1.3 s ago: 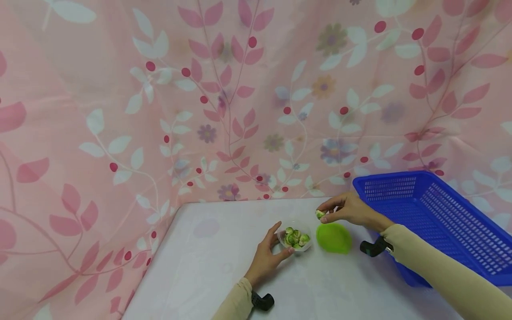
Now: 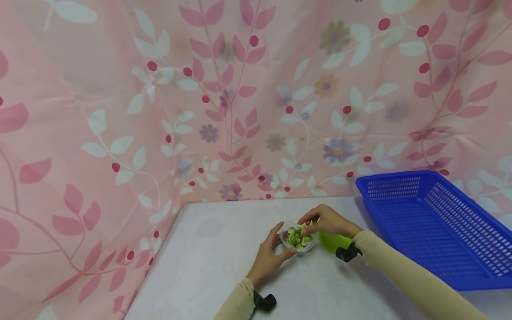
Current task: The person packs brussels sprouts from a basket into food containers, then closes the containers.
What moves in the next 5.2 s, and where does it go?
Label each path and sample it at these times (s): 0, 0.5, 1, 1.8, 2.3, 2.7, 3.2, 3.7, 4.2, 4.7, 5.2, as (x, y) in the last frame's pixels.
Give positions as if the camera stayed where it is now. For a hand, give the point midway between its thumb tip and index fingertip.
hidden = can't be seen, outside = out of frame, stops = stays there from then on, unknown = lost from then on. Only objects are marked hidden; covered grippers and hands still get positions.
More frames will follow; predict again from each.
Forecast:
round green lid: (334, 241) (334, 241) (334, 241) (334, 241) (334, 241) (334, 241) (334, 241) (336, 236) (324, 225) (303, 234) (297, 233)
right hand: (299, 230) (299, 232) (298, 230) (299, 230) (304, 223) (318, 219) (333, 239) (336, 236) (325, 226) (304, 234) (297, 235)

